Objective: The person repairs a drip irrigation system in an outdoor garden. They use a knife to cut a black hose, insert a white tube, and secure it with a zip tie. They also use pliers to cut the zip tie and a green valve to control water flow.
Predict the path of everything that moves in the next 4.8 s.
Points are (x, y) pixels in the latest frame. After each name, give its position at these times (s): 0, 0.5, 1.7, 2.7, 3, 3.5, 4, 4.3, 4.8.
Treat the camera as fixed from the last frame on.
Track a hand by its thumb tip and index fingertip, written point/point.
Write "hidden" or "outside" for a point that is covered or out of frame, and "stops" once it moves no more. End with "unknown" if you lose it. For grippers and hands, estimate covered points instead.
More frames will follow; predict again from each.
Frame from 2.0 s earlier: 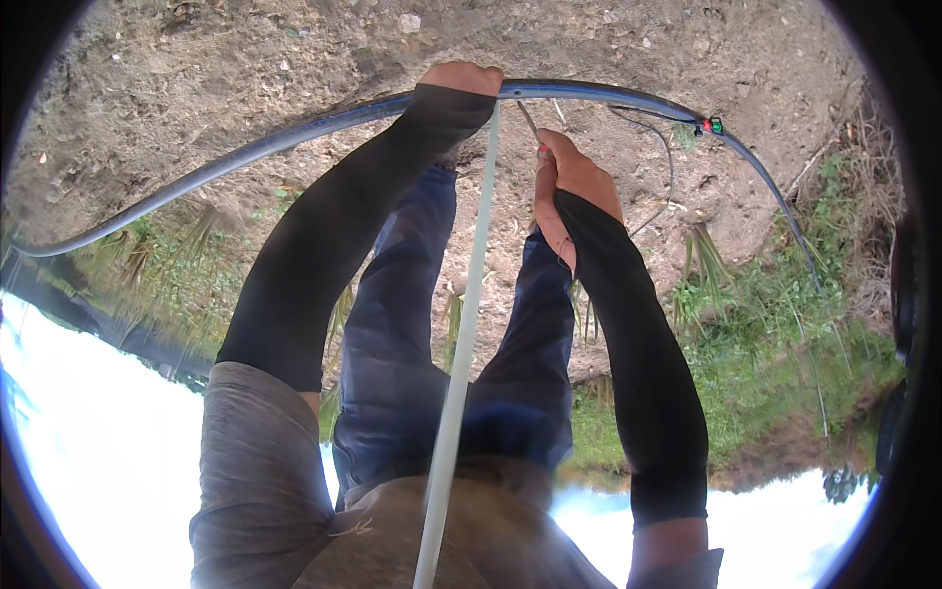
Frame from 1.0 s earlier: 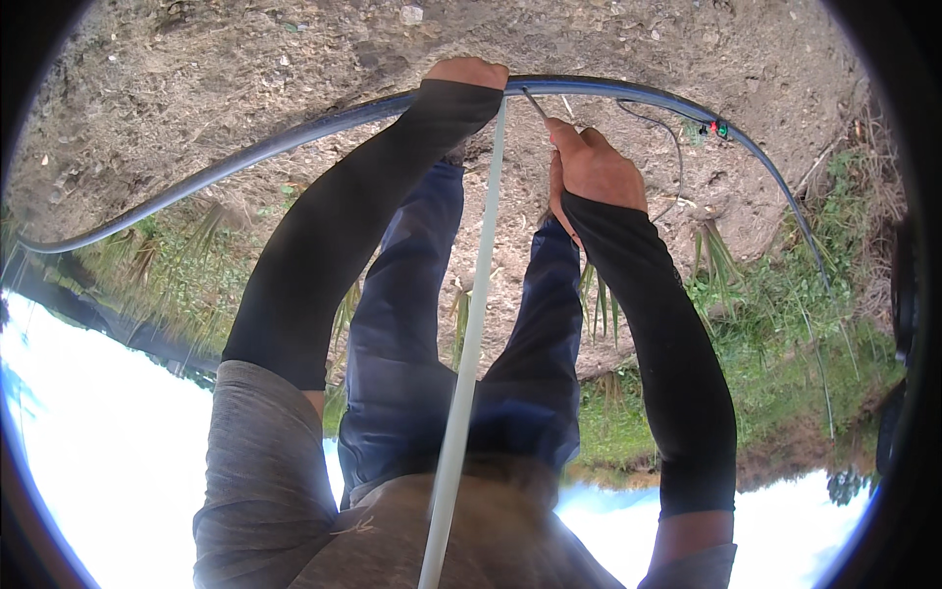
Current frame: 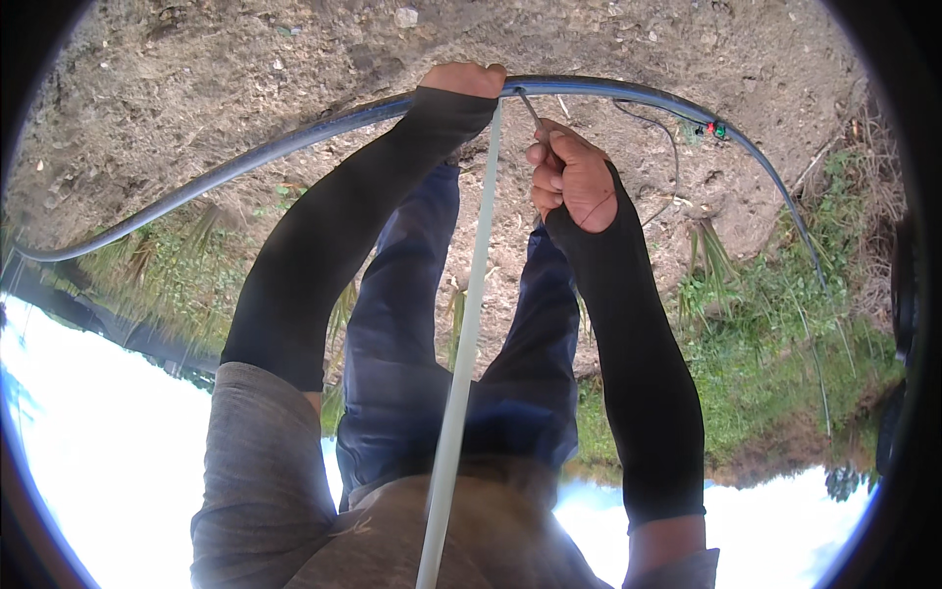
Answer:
yellow-handled pliers: hidden hidden hidden (602, 353) (578, 393) (529, 421) (559, 416) (668, 412) (755, 545)
thin black tube with green and red valve: (673, 141) (673, 141) (673, 141) (673, 141) (673, 141) (681, 143) (698, 222) (758, 474) (782, 569)
long black irrigation hose: (515, 85) (509, 82) (496, 34) stops

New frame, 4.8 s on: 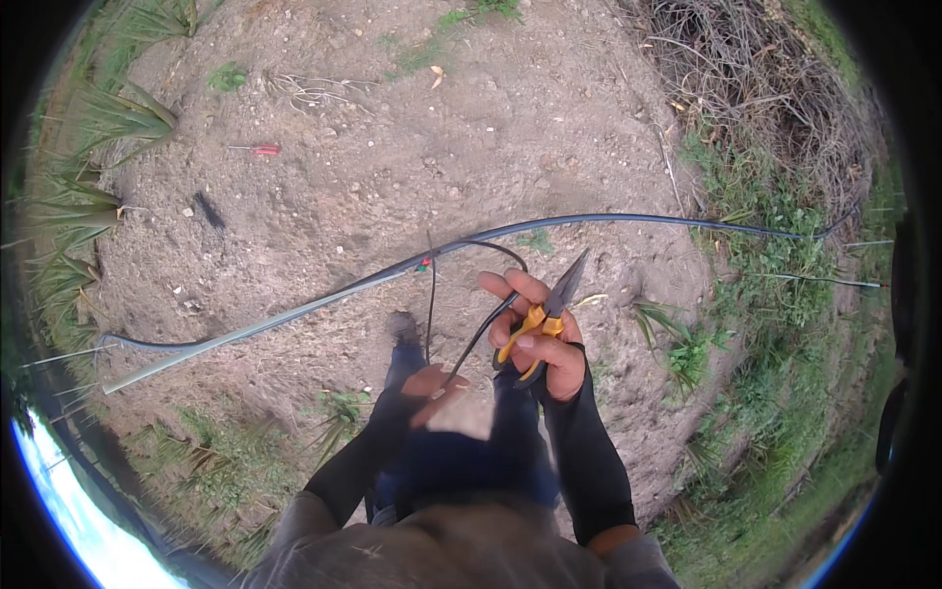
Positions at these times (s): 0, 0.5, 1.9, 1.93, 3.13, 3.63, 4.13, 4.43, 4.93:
yellow-handled pliers: (542, 317) (628, 295) (481, 437) (480, 438) (477, 401) (466, 402) (461, 360) (443, 315) (422, 286)
thin black tube with green and red valve: (515, 265) (520, 347) (452, 384) (451, 385) (460, 295) (460, 298) (459, 270) (450, 258) (459, 271)
long black irrigation hose: (412, 262) (412, 262) (412, 262) (412, 262) (412, 262) (412, 262) (412, 262) (406, 275) (424, 285)
left hand: (453, 390)/(454, 379) (370, 444)/(379, 441) (456, 346)/(476, 350) (456, 348)/(476, 352) (423, 377)/(434, 361) (420, 371)/(431, 356) (369, 328)/(379, 319) (361, 282)/(367, 274) (395, 279)/(395, 280)
right hand: (527, 341)/(512, 271) (628, 288)/(626, 258) (510, 450)/(461, 425) (509, 450)/(460, 425) (479, 427)/(466, 380) (460, 429)/(452, 390) (459, 383)/(454, 350) (441, 330)/(445, 305) (425, 300)/(423, 278)

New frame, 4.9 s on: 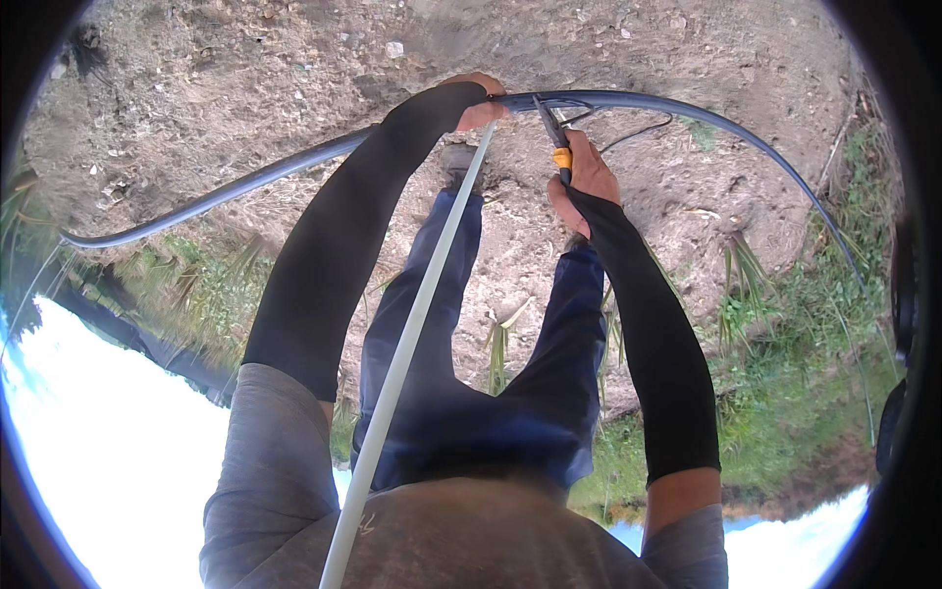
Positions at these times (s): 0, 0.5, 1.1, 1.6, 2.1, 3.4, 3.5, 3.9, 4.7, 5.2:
yellow-handled pliers: (561, 152) (564, 147) (561, 146) (562, 144) (554, 145) (564, 191) (568, 204) (585, 218) (507, 256) (180, 100)
thin black tube with green and red valve: (611, 133) (609, 131) (615, 134) (621, 134) (619, 134) (633, 134) stops
left hand: (503, 112)/(497, 108) (509, 111)/(494, 116) (522, 125)/(489, 125) (538, 127)/(515, 114) (549, 119)/(501, 123) (514, 117)/(505, 102) (512, 111)/(503, 102) (491, 100)/(509, 92) (510, 278)/(528, 255) (170, 127)/(133, 95)
right hand: (559, 177)/(568, 138) (564, 171)/(564, 127) (571, 174)/(564, 126) (572, 165)/(567, 127) (567, 167)/(562, 126) (563, 211)/(570, 181) (566, 220)/(574, 193) (576, 231)/(586, 209) (515, 306)/(515, 248) (569, 115)/(592, 80)

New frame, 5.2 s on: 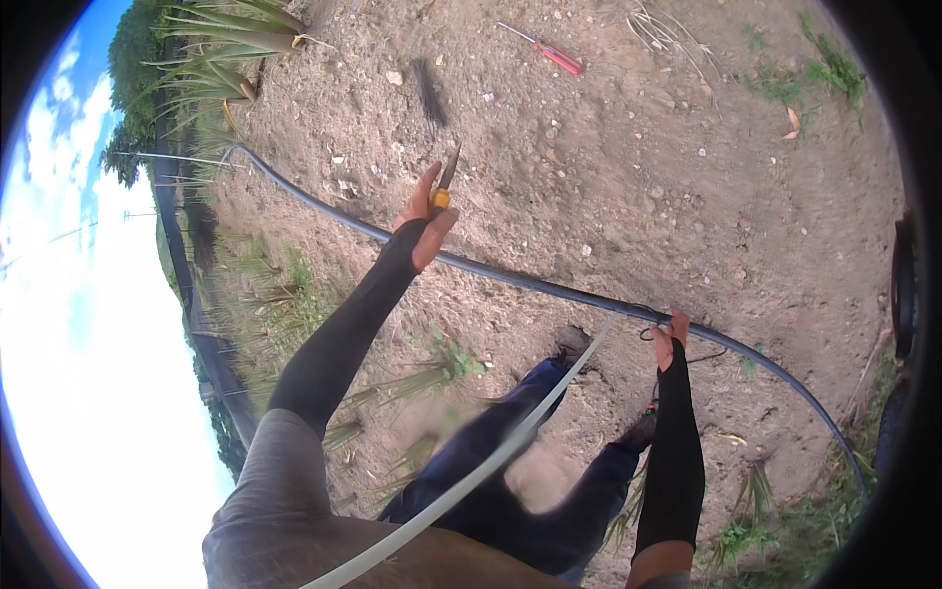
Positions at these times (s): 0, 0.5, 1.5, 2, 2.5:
yellow-handled pliers: (442, 194) (459, 92) (466, 97) stops
thin black tube with green and red valve: (692, 350) (677, 351) (636, 463) (651, 439) outside
left hand: (452, 212)/(432, 169) (480, 103)/(470, 72) (611, 393)/(618, 412) (551, 346)/(565, 349) outside
right hand: (650, 330)/(672, 308) (642, 332)/(647, 326) (584, 550)/(582, 528) (718, 562)/(722, 551) outside

